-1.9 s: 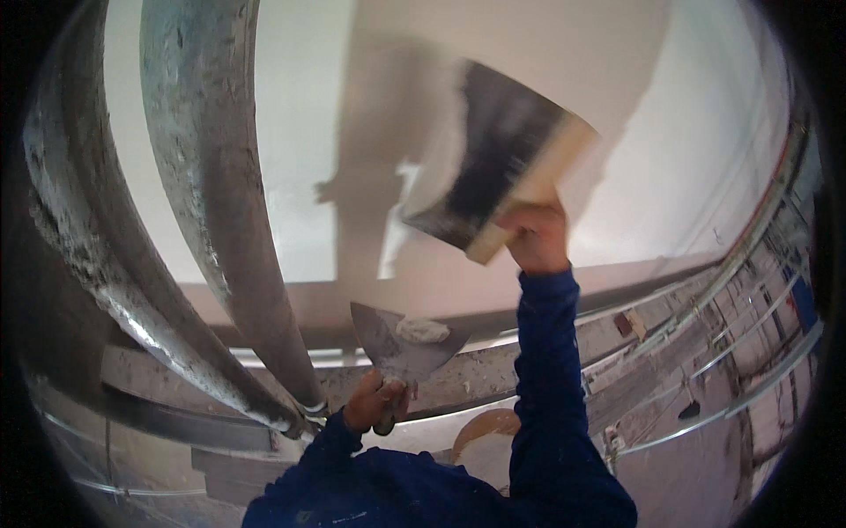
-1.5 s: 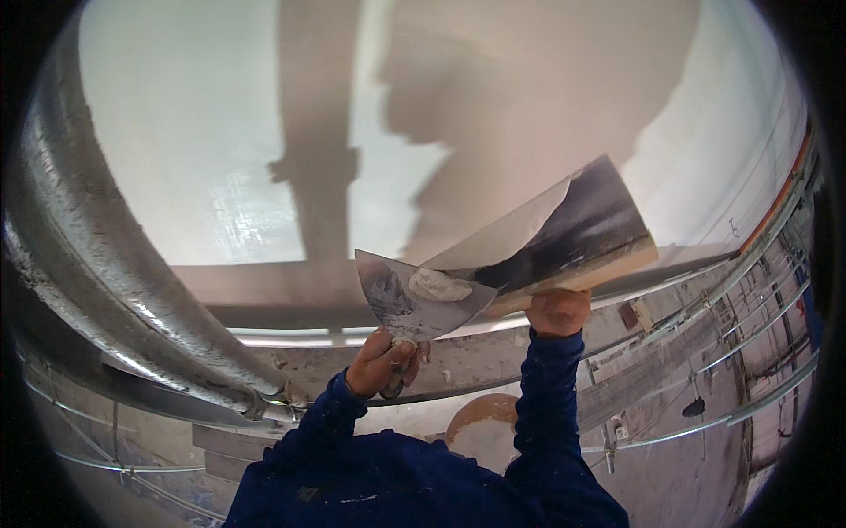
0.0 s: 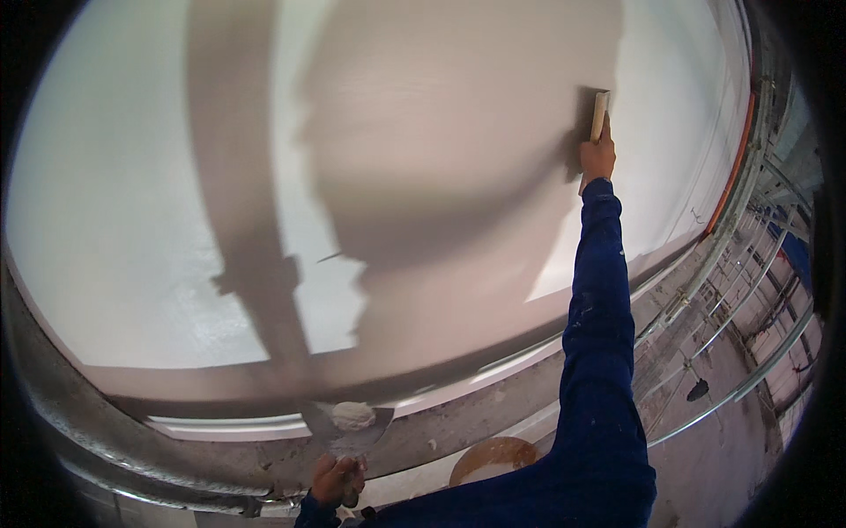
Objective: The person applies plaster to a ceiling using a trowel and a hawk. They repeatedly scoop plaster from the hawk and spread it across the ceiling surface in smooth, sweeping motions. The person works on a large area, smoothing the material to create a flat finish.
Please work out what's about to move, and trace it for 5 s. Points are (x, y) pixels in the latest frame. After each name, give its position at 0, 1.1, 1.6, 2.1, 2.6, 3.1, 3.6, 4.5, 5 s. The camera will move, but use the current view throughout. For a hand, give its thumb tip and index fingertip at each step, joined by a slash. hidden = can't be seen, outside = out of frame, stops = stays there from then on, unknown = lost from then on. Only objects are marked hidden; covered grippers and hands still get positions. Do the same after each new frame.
wide steel skimming blade with wooden grip: (599, 125) (257, 248) (490, 396) (531, 361) (631, 126) (527, 57) (191, 74) (481, 381) (638, 193)
triangular putty knife: (348, 436) (320, 444) (396, 422) (379, 411) (362, 422) (335, 433) (316, 442) (393, 407) (379, 414)
left hand: (348, 458)/(361, 469) (322, 467)/(336, 478) (394, 458)/(405, 459) (384, 439)/(386, 427) (368, 448)/(378, 452) (335, 459)/(348, 471) (330, 467)/(343, 476) (396, 445)/(406, 446) (386, 444)/(392, 438)
right hand: (590, 143)/(607, 115) (285, 281)/(282, 273) (487, 422)/(475, 395) (535, 377)/(538, 359) (624, 140)/(637, 118) (506, 87)/(540, 53) (178, 128)/(206, 46) (481, 413)/(474, 391) (634, 208)/(639, 188)

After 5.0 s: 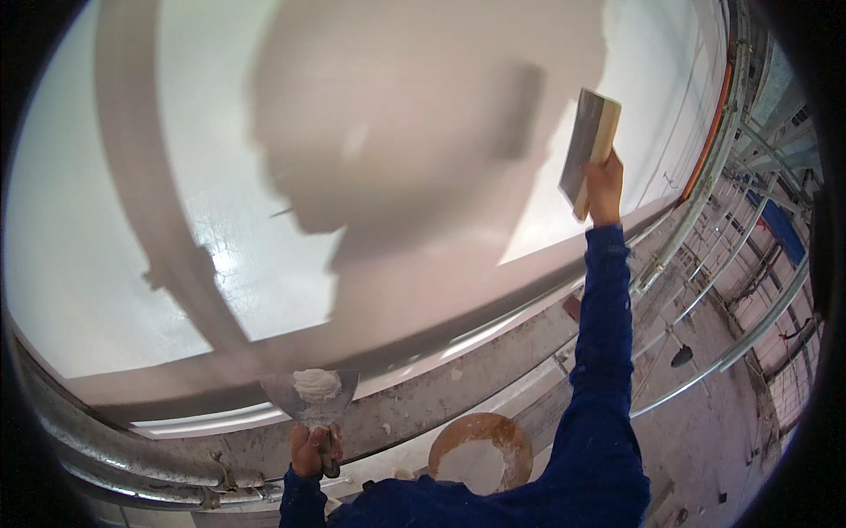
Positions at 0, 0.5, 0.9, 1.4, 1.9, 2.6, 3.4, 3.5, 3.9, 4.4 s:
wide steel skimming blade with wooden grip: (590, 149) (508, 84) (262, 81) (305, 228) (385, 395) (417, 412) (445, 393) (463, 376) (500, 303) (595, 75)
triangular putty knife: (312, 400) (298, 416) (299, 423) (291, 436) (287, 434) (381, 371) (358, 404) (357, 413) (333, 419) (311, 408)
left hand: (319, 431)/(329, 424) (303, 444)/(321, 455) (303, 449)/(315, 460) (299, 461)/(306, 473) (288, 468)/(304, 475) (366, 394)/(368, 367) (352, 424)/(352, 400) (352, 434)/(349, 412) (333, 436)/(330, 423) (315, 433)/(311, 420)
right hand: (585, 165)/(591, 144) (502, 100)/(523, 60) (253, 132)/(275, 62) (100, 264)/(90, 213) (395, 437)/(389, 392) (451, 417)/(440, 403) (469, 400)/(463, 397) (475, 389)/(469, 386) (506, 326)/(513, 315) (595, 75)/(597, 70)

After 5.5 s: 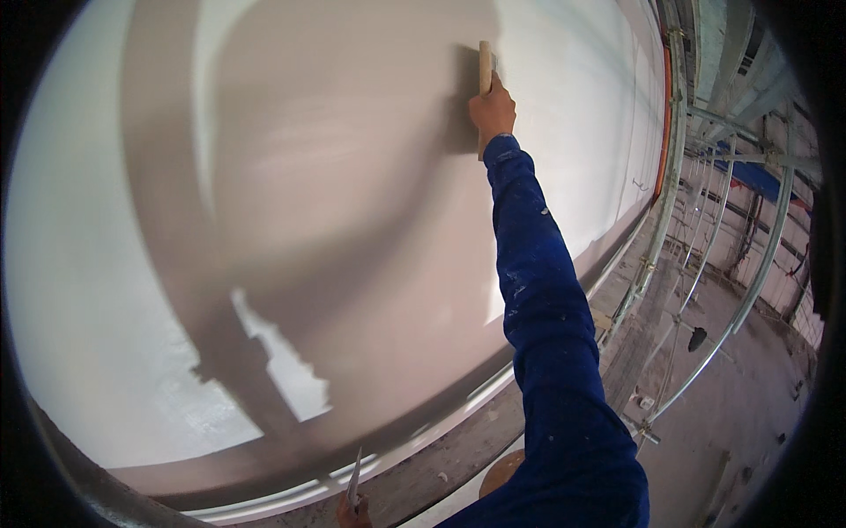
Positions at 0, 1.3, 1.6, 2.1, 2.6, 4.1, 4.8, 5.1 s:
wide steel skimming blade with wooden grip: (486, 86) (419, 344) (471, 417) (571, 114) (493, 75) (479, 403) (561, 119) (522, 98)
triangular putty knife: (354, 480) (338, 476) (394, 449) (373, 445) (349, 468) (399, 439) (361, 459) (352, 473)
left hand: (366, 501)/(354, 490) (350, 510)/(372, 511) (392, 486)/(404, 478) (380, 479)/(387, 469) (353, 495)/(373, 496) (402, 479)/(416, 484) (376, 485)/(382, 479) (367, 500)/(381, 503)
right hand: (480, 99)/(493, 74) (446, 392)/(433, 359) (473, 438)/(450, 417) (566, 119)/(570, 104) (487, 73)/(496, 47) (487, 423)/(463, 397) (559, 145)/(558, 122) (519, 112)/(525, 81)

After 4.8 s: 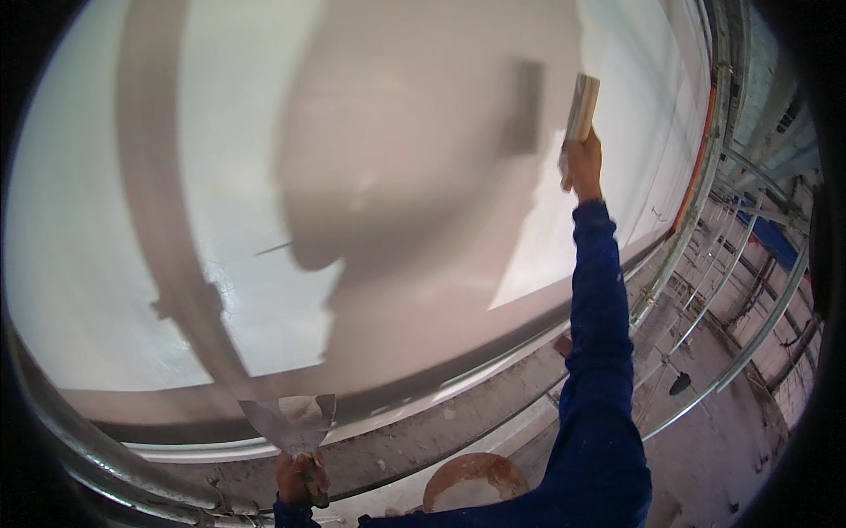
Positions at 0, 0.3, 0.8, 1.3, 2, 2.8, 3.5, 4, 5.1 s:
wide steel skimming blade with wooden grip: (579, 119) (541, 89) (285, 64) (102, 187) (412, 395) (540, 115) (195, 145) (262, 330) (414, 424)
triangular putty knife: (292, 426) (282, 438) (265, 446) (254, 454) (319, 404) (287, 429) (273, 457) (276, 464) (360, 387)
left hand: (299, 456)/(309, 451) (290, 468)/(303, 475) (268, 476)/(283, 485) (257, 484)/(274, 493) (317, 447)/(336, 445) (297, 460)/(306, 455) (274, 485)/(288, 494) (279, 495)/(289, 504) (355, 417)/(348, 390)
right hand: (571, 147)/(576, 122) (534, 103)/(547, 72) (274, 110)/(306, 42) (129, 249)/(118, 192) (437, 424)/(433, 396) (530, 133)/(547, 104) (204, 201)/(206, 135) (284, 388)/(276, 345) (436, 443)/(434, 425)

